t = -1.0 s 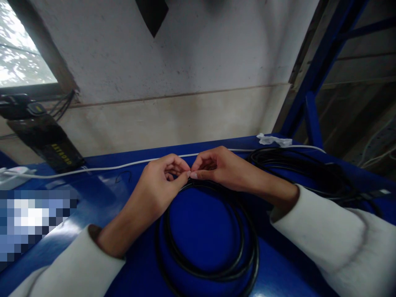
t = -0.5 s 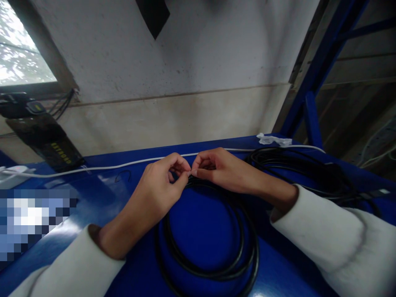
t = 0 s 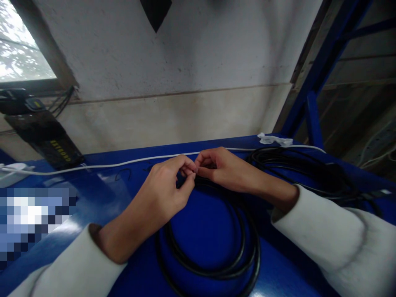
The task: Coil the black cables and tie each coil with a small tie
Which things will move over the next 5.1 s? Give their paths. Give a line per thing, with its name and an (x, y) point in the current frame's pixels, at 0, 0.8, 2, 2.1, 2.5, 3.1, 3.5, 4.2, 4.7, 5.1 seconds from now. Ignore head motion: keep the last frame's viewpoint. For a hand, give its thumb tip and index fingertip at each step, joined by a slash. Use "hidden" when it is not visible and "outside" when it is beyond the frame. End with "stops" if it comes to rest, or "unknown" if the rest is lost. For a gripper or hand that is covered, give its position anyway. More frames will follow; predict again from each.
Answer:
left hand: (192, 174)/(198, 172) (194, 172)/(195, 174) (195, 177)/(198, 181) (195, 177)/(198, 181) (192, 176)/(194, 179) (194, 173)/(191, 174) (191, 175)/(191, 174) (195, 175)/(193, 174) (195, 175)/(195, 175) (194, 175)/(197, 176)
right hand: (195, 172)/(194, 175) (195, 173)/(194, 175) (195, 173)/(193, 176) (196, 174)/(193, 177) (196, 172)/(195, 176) (195, 172)/(194, 175) (194, 175)/(194, 180) (192, 180)/(197, 175) (192, 182)/(196, 176) (191, 179)/(193, 178)

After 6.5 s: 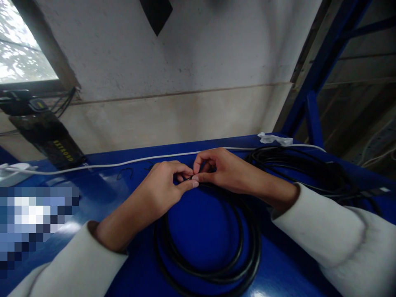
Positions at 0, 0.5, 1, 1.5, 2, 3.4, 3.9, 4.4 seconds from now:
small coiled black cable: (207, 239) (202, 234) (201, 225) (201, 220) (203, 208) stops
small black twist tie: hidden hidden hidden hidden hidden (138, 170) (167, 186) (231, 223)
left hand: (199, 181)/(199, 181) (194, 175)/(197, 176) (194, 169)/(197, 169) (193, 165)/(201, 168) (164, 164)/(167, 161) (134, 171)/(139, 169) (157, 194)/(162, 187) (232, 235)/(236, 232)
right hand: (195, 178)/(195, 177) (194, 173)/(191, 173) (191, 176)/(186, 174) (193, 174)/(185, 169) (198, 170)/(191, 165) (217, 277)/(209, 228) (221, 250)/(216, 211) (238, 236)/(228, 232)

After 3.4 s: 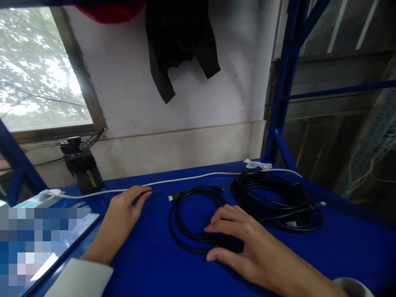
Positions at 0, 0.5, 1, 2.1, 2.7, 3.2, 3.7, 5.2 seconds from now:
small coiled black cable: (199, 220) (199, 217) (199, 217) (198, 217) (198, 214) (200, 212) (203, 210) (205, 214)
small black twist tie: (152, 192) (174, 201) (213, 223) (218, 220) (221, 216) (221, 220) (215, 227) (215, 229)
left hand: (150, 193)/(152, 191) (169, 205)/(171, 201) (214, 231)/(217, 230) (207, 239)/(219, 241) (204, 243)/(208, 245) (205, 223)/(213, 227) (213, 216)/(222, 222) (211, 218)/(215, 218)
right hand: (207, 262)/(202, 232) (207, 240)/(206, 218) (214, 227)/(211, 228) (218, 217)/(218, 228) (218, 212)/(219, 229) (219, 215)/(219, 234) (211, 230)/(210, 239) (219, 231)/(218, 233)

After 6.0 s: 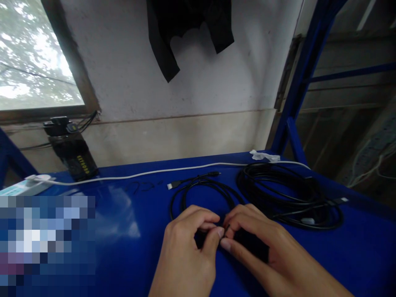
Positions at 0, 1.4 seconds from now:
small black twist tie: (224, 231) (233, 235)
left hand: (215, 225)/(227, 225) (229, 238)/(237, 236)

